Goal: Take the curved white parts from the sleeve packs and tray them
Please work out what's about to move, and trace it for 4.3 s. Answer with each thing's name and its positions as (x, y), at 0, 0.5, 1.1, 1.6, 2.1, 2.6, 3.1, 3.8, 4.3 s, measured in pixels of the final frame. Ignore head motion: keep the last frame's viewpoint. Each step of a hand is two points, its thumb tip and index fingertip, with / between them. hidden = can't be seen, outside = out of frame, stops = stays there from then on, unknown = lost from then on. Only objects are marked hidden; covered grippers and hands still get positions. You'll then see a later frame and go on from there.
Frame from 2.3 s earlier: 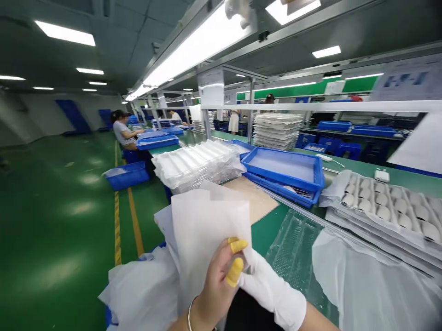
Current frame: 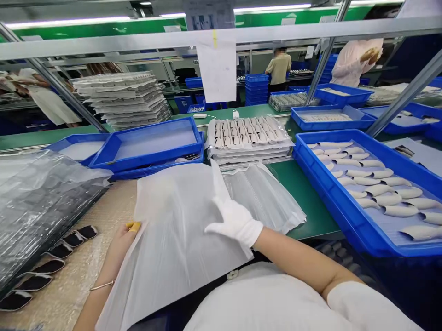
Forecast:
white foam sheet: (176, 239) (177, 232) (192, 230) (180, 228) (187, 211) (196, 218) (199, 218) (190, 213) (199, 209)
white foam liner sheet: (266, 198) (266, 198) (266, 198) (266, 198) (266, 198) (266, 198) (271, 197) (271, 207) (271, 203)
left hand: (139, 229)/(138, 226) (135, 219)/(129, 221) (132, 214)/(131, 215) (126, 214)/(127, 216) unknown
right hand: (211, 224)/(216, 198) (235, 204)/(233, 190) (213, 201)/(220, 184) (214, 208)/(211, 202) (240, 185)/(239, 178) (250, 198)/(248, 186) (274, 184)/(279, 175) (273, 183)/(277, 175) (288, 182)/(288, 173)

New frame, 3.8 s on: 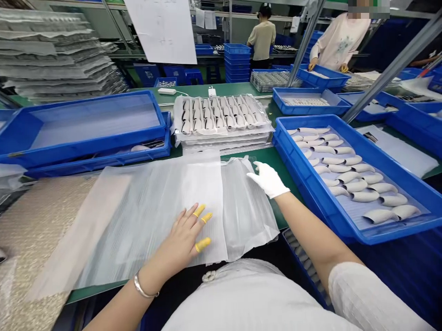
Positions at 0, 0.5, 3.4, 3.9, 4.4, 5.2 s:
white foam sheet: (142, 221) (154, 215) (163, 218) stops
white foam liner sheet: (245, 204) (248, 197) (248, 189) stops
left hand: (209, 240)/(211, 217) (245, 257)/(256, 237) (258, 243)/(258, 225) (247, 227)/(242, 209) (250, 221)/(244, 197) (253, 221)/(251, 209)
right hand: (250, 174)/(255, 163) (266, 171)/(267, 161) unknown

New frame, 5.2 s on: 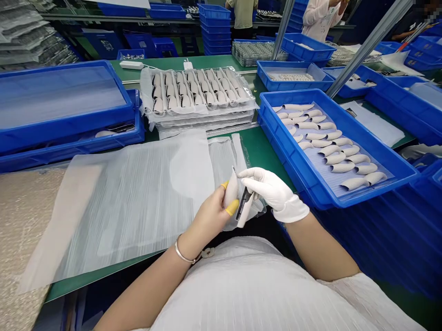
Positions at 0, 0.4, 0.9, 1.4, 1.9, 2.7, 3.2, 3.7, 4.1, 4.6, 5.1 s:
pair of curved white shells: (238, 198) (240, 203) (240, 206) (234, 200) (235, 199) (233, 203) (232, 201) (239, 203) (237, 199) (237, 201) (239, 198)
left hand: (237, 199)/(236, 189) (241, 203)/(249, 205) (244, 207)/(251, 207) (243, 204)/(240, 210) (230, 190)/(240, 207) (240, 205)/(241, 202) (226, 194)/(240, 208) (235, 198)/(241, 202) (236, 198)/(241, 199) (241, 202)/(241, 201) (229, 195)/(247, 206)
right hand: (242, 181)/(240, 179) (246, 195)/(241, 183) (244, 195)/(241, 185) (230, 228)/(229, 185) (231, 220)/(229, 183) (227, 224)/(225, 181) (227, 232)/(225, 179) (231, 191)/(235, 163) (236, 186)/(239, 182) (236, 186)/(241, 186) (244, 173)/(242, 183)

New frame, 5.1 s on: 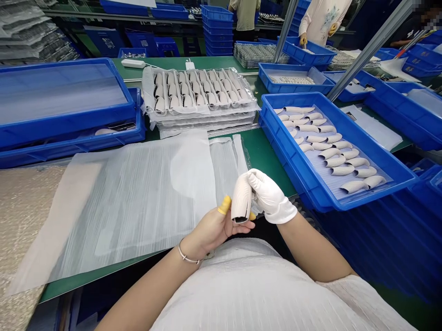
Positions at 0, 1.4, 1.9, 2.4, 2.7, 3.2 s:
white foam liner sheet: (227, 164) (227, 164) (225, 169) (231, 173) stops
pair of curved white shells: (241, 199) (249, 191) (237, 180) (247, 191) (252, 196) (253, 199)
left hand: (231, 195)/(248, 207) (235, 193)/(250, 205) (271, 230)/(268, 212) (251, 230)/(257, 221) (247, 227)/(253, 223) (249, 226)/(254, 213)
right hand: (246, 174)/(243, 184) (263, 168)/(258, 170) (242, 163)/(239, 166) unknown

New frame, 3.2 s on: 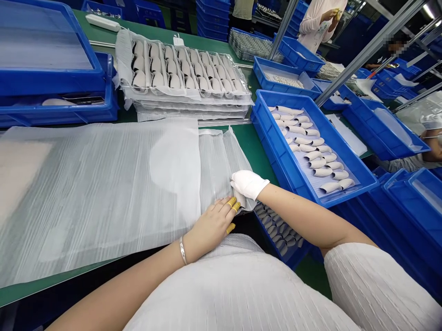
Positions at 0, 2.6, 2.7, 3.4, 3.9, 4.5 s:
pair of curved white shells: (329, 187) hidden (338, 157) (245, 197) (243, 202) (243, 204)
left hand: (235, 223)/(242, 210) (221, 221)/(225, 209) (225, 215)/(227, 202) (243, 199)/(245, 204) (247, 209)/(246, 216) (250, 210)/(247, 214)

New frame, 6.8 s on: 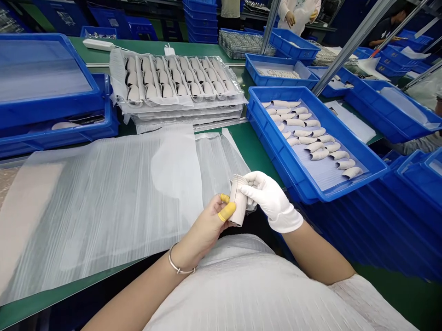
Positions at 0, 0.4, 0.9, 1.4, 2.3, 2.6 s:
left hand: (237, 200)/(232, 206) (241, 200)/(229, 205) (242, 204)/(227, 205) (228, 195)/(244, 207) (224, 200)/(236, 200) (223, 198)/(236, 201)
right hand: (239, 186)/(242, 186) (242, 186)/(244, 184) (239, 184)/(241, 185) (244, 174)/(239, 183) (246, 165)/(241, 174) (248, 166)/(242, 171)

